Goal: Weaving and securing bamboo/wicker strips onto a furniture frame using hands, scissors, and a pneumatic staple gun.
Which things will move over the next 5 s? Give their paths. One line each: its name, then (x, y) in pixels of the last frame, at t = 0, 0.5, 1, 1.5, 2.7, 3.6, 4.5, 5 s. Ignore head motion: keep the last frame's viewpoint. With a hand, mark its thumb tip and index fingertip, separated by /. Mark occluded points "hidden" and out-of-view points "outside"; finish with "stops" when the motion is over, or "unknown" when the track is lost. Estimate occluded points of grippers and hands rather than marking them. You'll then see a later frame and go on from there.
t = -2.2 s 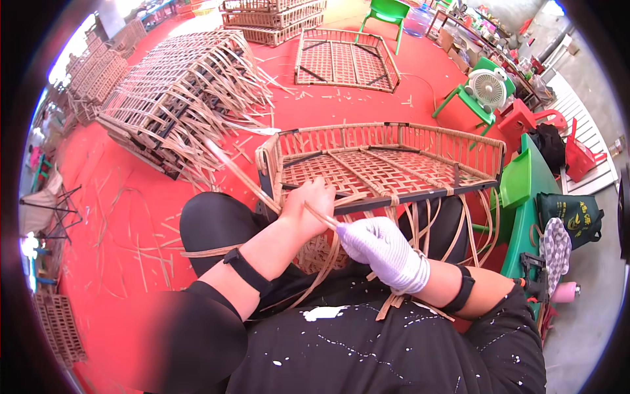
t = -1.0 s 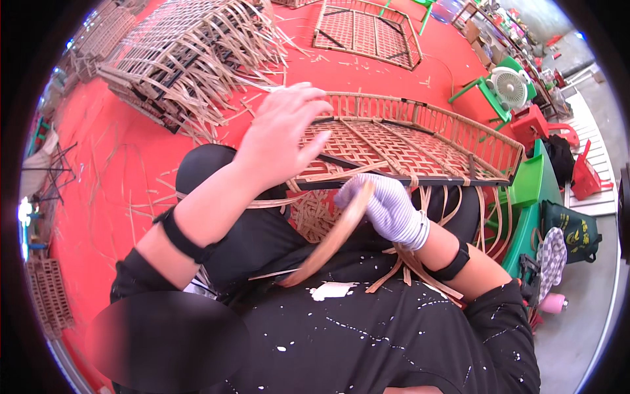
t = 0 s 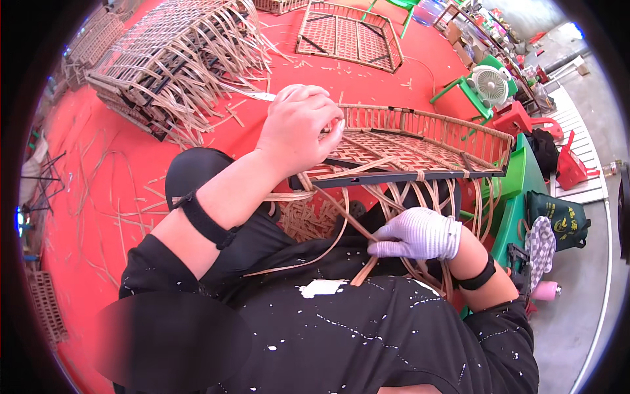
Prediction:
woven wicker frame with black metal rim: (396, 148) (395, 150) (395, 149) (395, 147) (403, 155) (375, 145) (390, 152) (400, 149)
long tan wicker strip: (349, 219) (416, 265) (338, 239) (319, 182) (444, 277) (330, 213) (362, 261) (346, 281)
left hand: (336, 124)/(336, 118) (310, 204)/(317, 175) (315, 199)/(313, 180) (317, 197)/(313, 182) (308, 218)/(320, 188) (316, 243)/(308, 235) (323, 229)/(333, 217) (341, 218)/(351, 206)
right hand: (378, 244)/(384, 245) (414, 230)/(406, 231) (352, 211)/(344, 195) (341, 199)/(340, 212) (377, 245)/(371, 230) (367, 230)/(360, 200) (373, 231)/(361, 207) (367, 252)/(342, 238)

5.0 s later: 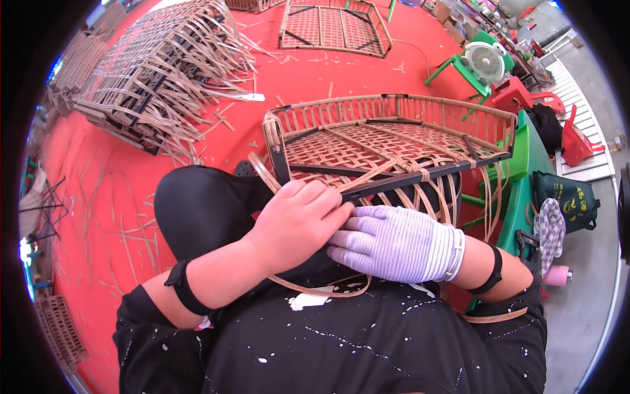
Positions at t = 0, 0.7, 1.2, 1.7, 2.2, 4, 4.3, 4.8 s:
woven wicker frame with black metal rim: (388, 146) (389, 145) (403, 140) (383, 157) (369, 151) (418, 149) (422, 146) (400, 142)
long tan wicker strip: (340, 293) (389, 284) (257, 190) (411, 335) hidden (264, 256) (156, 315) (362, 163)
left hand: (330, 226)/(339, 212) (324, 232)/(338, 204) (331, 156)/(331, 145) (334, 165)/(338, 144) (293, 280)/(292, 260) (316, 120)/(321, 113) (293, 132)/(282, 110) (310, 252)/(306, 233)
right hand: (360, 261)/(332, 249) (359, 227)/(351, 233) (315, 210)/(330, 248) (359, 269)/(363, 294) (315, 258)/(307, 242) (285, 308)/(322, 316) (386, 268)/(366, 172) (484, 168)/(480, 156)

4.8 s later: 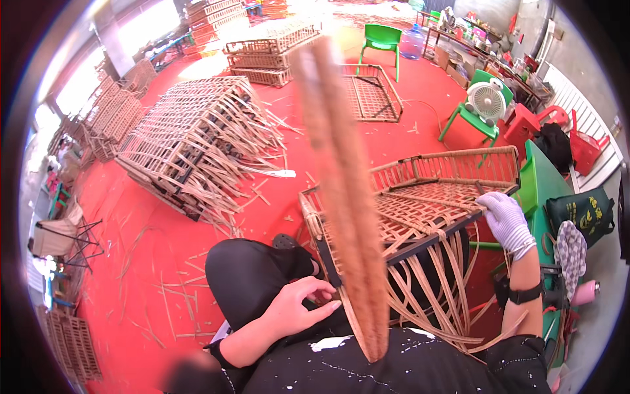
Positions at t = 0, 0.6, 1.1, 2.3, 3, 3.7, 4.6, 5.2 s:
woven wicker frame with black metal rim: (413, 205) (401, 219) (397, 210) (407, 198) (373, 203) (353, 204) (368, 201) (424, 211)
long tan wicker strip: (354, 236) (317, 353) (300, 259) (290, 155) (239, 181) (222, 172) (252, 189) hidden
left hand: (335, 307)/(332, 291) (331, 301)/(317, 291) (326, 274)/(306, 266) (296, 176)/(289, 184) (252, 201)/(243, 211) (237, 192)/(229, 200) (346, 221)/(330, 219) (273, 233)/(267, 207)
right hand: (488, 212)/(483, 201) (497, 210)/(494, 186) (495, 197)/(492, 187) (468, 232)/(477, 211) (436, 221)/(448, 214) (412, 241)/(424, 230) (494, 174)/(496, 184) (519, 208)/(523, 202)

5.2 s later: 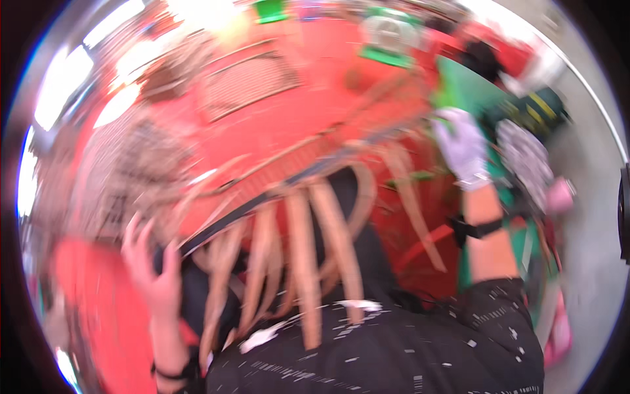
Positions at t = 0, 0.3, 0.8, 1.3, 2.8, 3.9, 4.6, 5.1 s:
woven wicker frame with black metal rim: (300, 167) (316, 136) (291, 154) (249, 164) (245, 168) (249, 167) (286, 145) (273, 148)
long tan wicker strip: hidden hidden hidden (146, 230) (146, 245) (149, 192) (155, 189) (148, 179)
black pneumatic staple gun: hidden (509, 183) (492, 188) stops
left hand: (168, 246)/(152, 225) (176, 234)/(177, 230) (169, 231)/(172, 223) (174, 230)/(177, 224) (190, 246)/(191, 240) (176, 207)/(176, 205) (177, 202)/(181, 198) (179, 203)/(182, 197)
right hand: (438, 125)/(441, 117) (490, 186)/(490, 189) (502, 197)/(492, 196) (515, 182)/(509, 185) (207, 228)/(218, 211) (208, 229)/(222, 215) (218, 226)/(217, 206) (515, 203)/(506, 219)

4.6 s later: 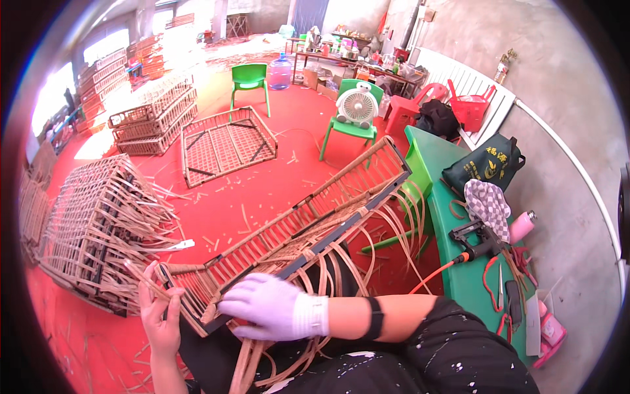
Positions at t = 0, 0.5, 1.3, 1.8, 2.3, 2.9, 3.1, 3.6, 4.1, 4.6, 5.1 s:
woven wicker frame with black metal rim: (300, 234) (289, 239) (290, 244) (300, 238) (300, 230) (294, 238) (292, 241) (286, 246) (283, 248) (272, 253) (290, 237)
long tan wicker strip: (150, 282) (144, 271) (149, 268) (164, 249) (207, 205) (221, 181) (222, 178) (213, 153) (210, 154) (199, 175) (154, 263)
black pneumatic staple gun: (478, 240) (478, 240) (478, 242) (500, 214) (402, 178) (180, 283) (178, 289) (173, 292) (169, 293) (195, 283) (460, 215)
left hand: (176, 298)/(179, 293) (180, 299)/(182, 292) (178, 296)/(182, 291) (185, 295)/(183, 286) (185, 294)/(181, 290) (181, 284)/(180, 280) (181, 283)/(180, 278) (179, 276)/(175, 269) (176, 276)/(177, 267) (178, 277)/(176, 268) (158, 276)/(160, 264)
right hand: (239, 328)/(233, 305) (493, 242)/(489, 258) (483, 235)/(478, 237) (495, 216)/(495, 221) (428, 191)/(417, 149) (246, 298)/(245, 254) (248, 304)/(251, 277) (238, 309)/(245, 293) (231, 315)/(242, 303) (250, 311)/(255, 294) (461, 217)/(452, 217)

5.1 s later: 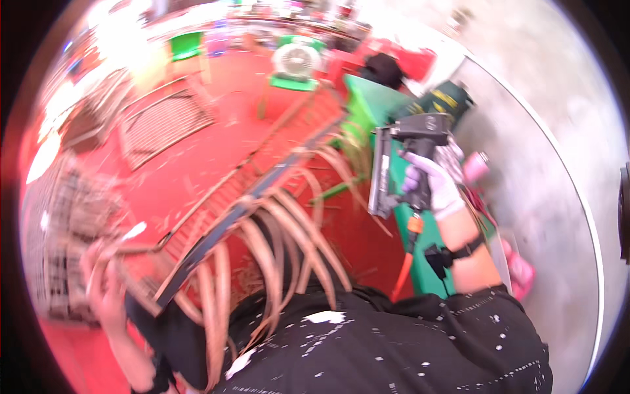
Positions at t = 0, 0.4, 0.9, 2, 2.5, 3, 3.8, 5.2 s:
woven wicker frame with black metal rim: (236, 197) (246, 180) (254, 183) (201, 191) stops
long tan wicker strip: (108, 254) hidden hidden (109, 257) (163, 135) hidden hidden hidden
black pneumatic staple gun: (411, 153) (437, 199) (436, 194) (436, 194) hidden hidden hidden hidden
red-handled cutters: hidden hidden (468, 269) (475, 129) (303, 122) (268, 91) (261, 92) (235, 175)
left hand: (110, 264)/(110, 250) (97, 264)/(96, 249) (95, 272)/(94, 253) (113, 295)/(97, 274) (165, 371)/(160, 368) (307, 389)/(320, 380) (288, 373)/(293, 365) (231, 261)/(212, 247)
right hand: (413, 156)/(403, 157) (444, 191)/(438, 196) (472, 237)/(479, 243) (481, 132)/(474, 127) (324, 103)/(311, 107) (288, 86)/(286, 84) (287, 81)/(283, 77) (253, 179)/(238, 169)

